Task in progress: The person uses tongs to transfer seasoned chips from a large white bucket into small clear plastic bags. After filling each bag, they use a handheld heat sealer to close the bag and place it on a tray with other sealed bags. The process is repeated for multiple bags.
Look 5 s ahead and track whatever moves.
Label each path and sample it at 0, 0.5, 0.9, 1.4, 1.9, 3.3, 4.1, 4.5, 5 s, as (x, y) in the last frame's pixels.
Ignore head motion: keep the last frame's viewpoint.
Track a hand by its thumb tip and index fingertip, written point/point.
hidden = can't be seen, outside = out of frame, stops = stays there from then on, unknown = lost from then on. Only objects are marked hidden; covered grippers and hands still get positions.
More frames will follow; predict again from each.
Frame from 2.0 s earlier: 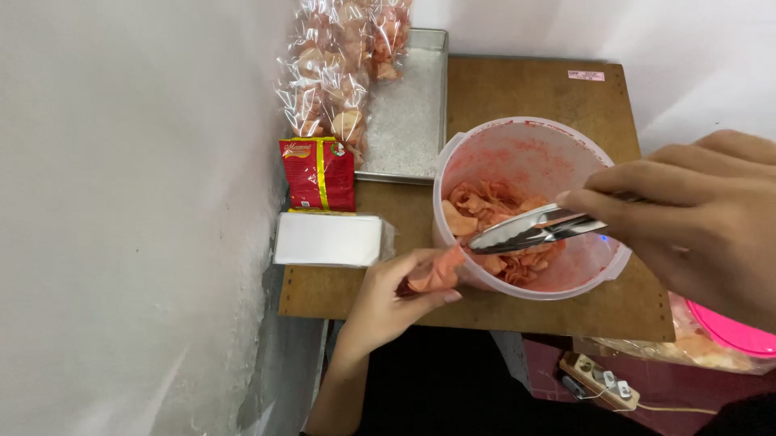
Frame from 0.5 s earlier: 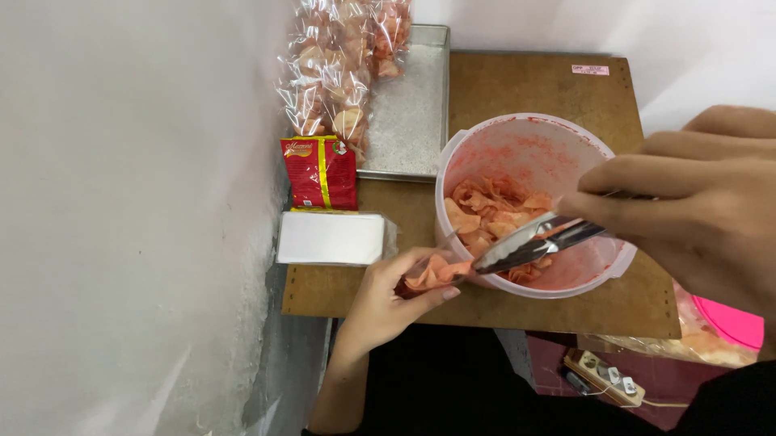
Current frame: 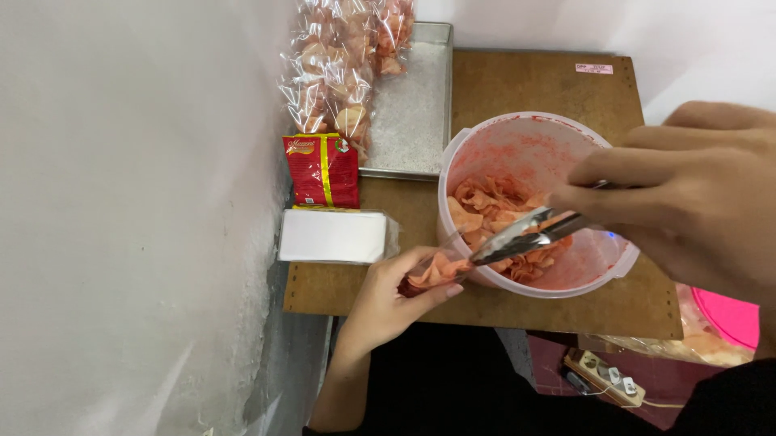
metal tongs: (548, 225) (536, 224) (533, 221) (530, 221) (515, 220) (511, 233) (533, 198) (522, 212) (547, 210)
small clear plastic bag of chips: (434, 272) (436, 273) (437, 275) (435, 273) (429, 262) (432, 266) (414, 259) (423, 268) (489, 262)
left hand: (459, 289)/(449, 266) (461, 291)/(457, 267) (464, 291)/(453, 278) (461, 289)/(453, 271) (456, 276)/(445, 244) (461, 287)/(459, 245) (418, 273)/(416, 231) (429, 263)/(437, 248) (506, 256)/(498, 224)
right hand: (594, 205)/(553, 192) (580, 207)/(542, 202) (576, 211)/(530, 201) (577, 205)/(530, 201) (568, 203)/(546, 203) (574, 220)/(518, 217) (540, 225)/(559, 205) (537, 247)/(534, 188) (538, 225)/(533, 190)

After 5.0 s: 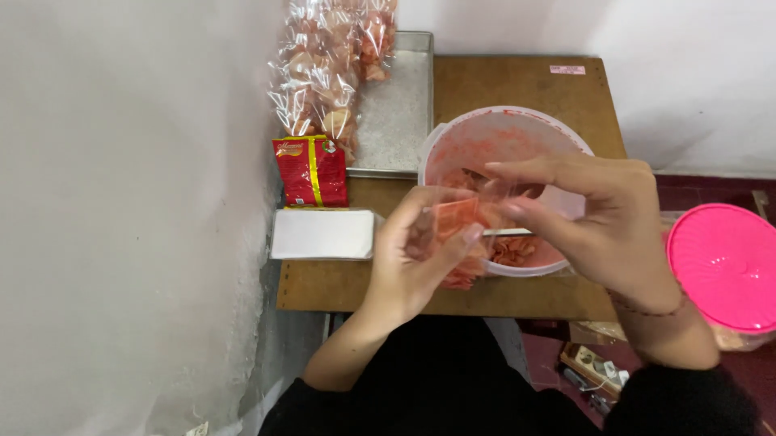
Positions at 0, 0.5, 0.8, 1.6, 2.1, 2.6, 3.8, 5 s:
metal tongs: (509, 218) (509, 218) (509, 218) (509, 218) (509, 218) (509, 218) (503, 187) (504, 197)
small clear plastic bag of chips: (460, 240) (477, 250) (481, 256) (491, 264) (473, 262) (473, 252) (397, 259) (419, 260)
left hand: (474, 233)/(467, 205) (487, 225)/(485, 209) (480, 216)/(468, 222) (479, 227)/(482, 214) (456, 221)/(456, 205) (462, 214)/(471, 207) (406, 232)/(426, 232) (415, 223)/(432, 232)
right hand: (499, 201)/(493, 170) (520, 217)/(513, 226) (523, 216)/(519, 219) (511, 222)/(516, 210) (665, 198)/(647, 206) (577, 240)/(582, 229) (540, 209)/(540, 191) (496, 194)/(470, 165)

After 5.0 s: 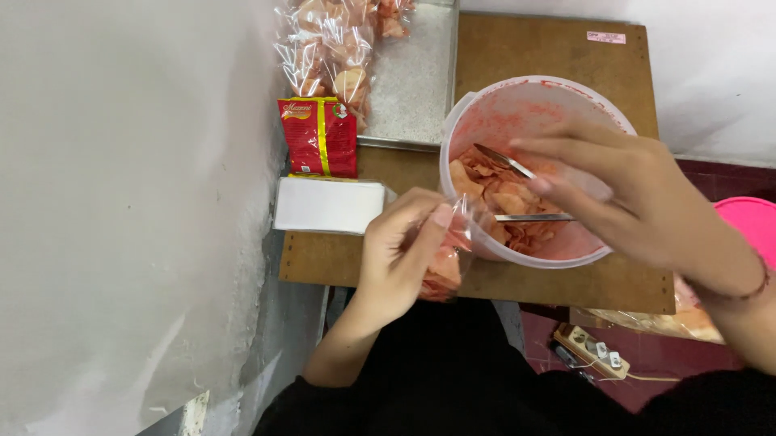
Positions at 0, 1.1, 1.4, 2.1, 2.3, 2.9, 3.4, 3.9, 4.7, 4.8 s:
small clear plastic bag of chips: (447, 252) (502, 263) (506, 246) (504, 251) (508, 256) (482, 270) (503, 267) (544, 282) (539, 272) (540, 273)
white and grey handheld heat sealer: (623, 235) (623, 235) (623, 235) (623, 235) (623, 235) (623, 235) (705, 231) (658, 319) (623, 286) (622, 293)
left hand: (446, 211)/(464, 222) (503, 207)/(517, 199) (507, 214)/(512, 202) (503, 211)/(511, 200) (501, 225)/(518, 216) (459, 231)/(464, 230) (490, 244)/(494, 239) (529, 275)/(537, 264) (532, 269)/(536, 253) (531, 269)/(537, 255)
right hand: (541, 184)/(512, 147) (542, 215)/(539, 194) (537, 205)/(537, 188) (535, 212)/(560, 162) (542, 229)/(569, 175) (642, 235)/(651, 217) (678, 239)/(727, 222) (634, 353)/(681, 295) (592, 320)/(716, 306) (681, 337)/(718, 247)

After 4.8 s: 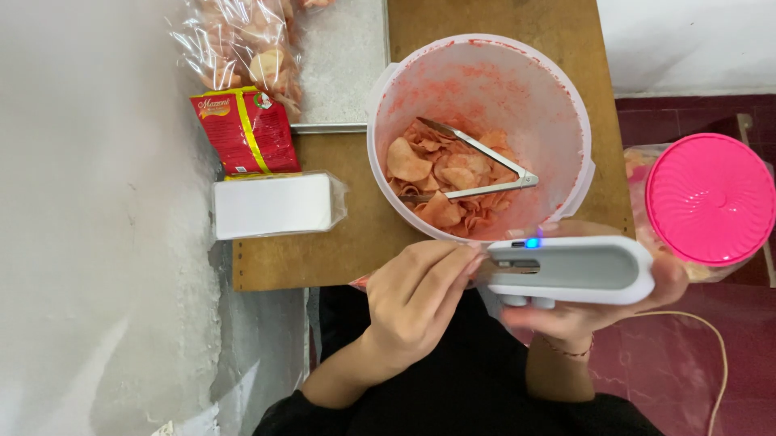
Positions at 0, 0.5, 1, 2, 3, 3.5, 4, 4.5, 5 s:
white and grey handheld heat sealer: (570, 270) (584, 299) (581, 308) (575, 297) (580, 279) (584, 290) (597, 296) (600, 281) (588, 282)
left hand: (469, 263)/(473, 247) (485, 279)/(485, 263) (483, 276)/(481, 263) (469, 273)/(473, 255) (439, 260)/(441, 249) (447, 261)/(456, 251) (445, 254)/(458, 246) (450, 256)/(458, 244) (454, 261)/(461, 247)
right hand: (633, 306)/(663, 209) (527, 319)/(574, 248) (675, 369)/(582, 271) (698, 343)/(555, 257) (684, 313)/(564, 242) (498, 272)/(610, 262) (509, 251)/(619, 273) (535, 259)/(636, 248) (517, 259)/(614, 257)

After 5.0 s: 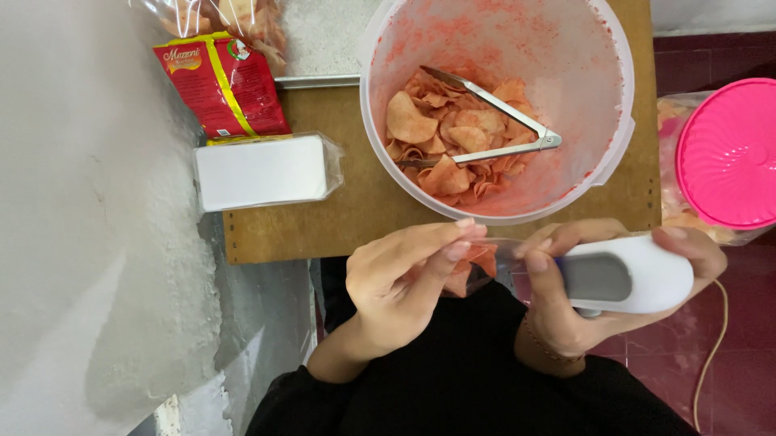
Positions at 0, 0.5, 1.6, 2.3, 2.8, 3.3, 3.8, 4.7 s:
small clear plastic bag of chips: (478, 264) (471, 278) (494, 280) (495, 270) (492, 274) (489, 275) (486, 276) (368, 274)
white and grey handheld heat sealer: (618, 275) (624, 271) (658, 281) (612, 285) (593, 280) (574, 278) (586, 283) (591, 310)
left hand: (458, 246)/(467, 229) (459, 238)/(474, 229) (486, 266)/(498, 249) (475, 277)/(490, 260) (474, 279)/(494, 264) (474, 274)/(478, 254) (470, 276)/(478, 258) (484, 300)/(491, 283)
right hand: (532, 243)/(656, 248) (543, 236)/(662, 242) (596, 350)/(658, 275) (657, 263)/(555, 232) (653, 273)/(542, 236) (646, 274)/(518, 235) (671, 287)/(536, 241) (685, 336)/(539, 258)

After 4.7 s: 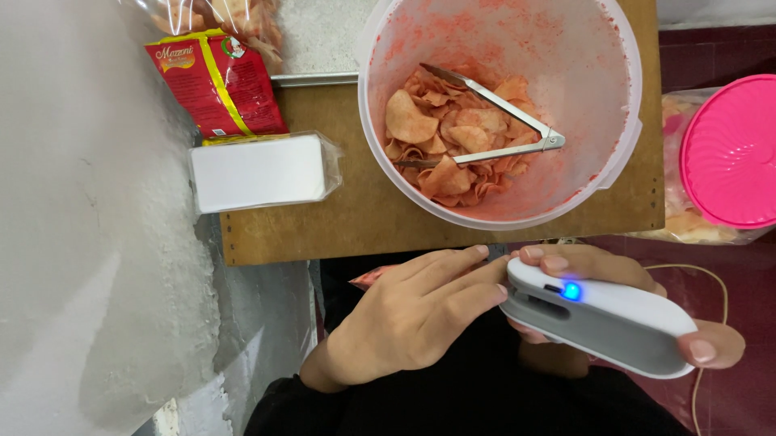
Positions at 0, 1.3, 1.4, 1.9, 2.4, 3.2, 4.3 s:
small clear plastic bag of chips: (370, 279) (362, 285) (362, 285) hidden hidden hidden (494, 273)
white and grey handheld heat sealer: (599, 317) (598, 319) (599, 318) (595, 316) (591, 313) (592, 309) (586, 297)
left hand: (488, 305)/(496, 289) (486, 306)/(504, 275) (485, 306)/(506, 275) (479, 298)/(500, 280) (477, 294)/(499, 281) (484, 295)/(495, 280) (478, 283)/(480, 272)
right hand: (697, 346)/(545, 263) (719, 345)/(556, 273) (729, 344)/(552, 271) (694, 339)/(548, 276) (688, 330)/(535, 252) (684, 329)/(527, 255) (672, 311)/(526, 249)

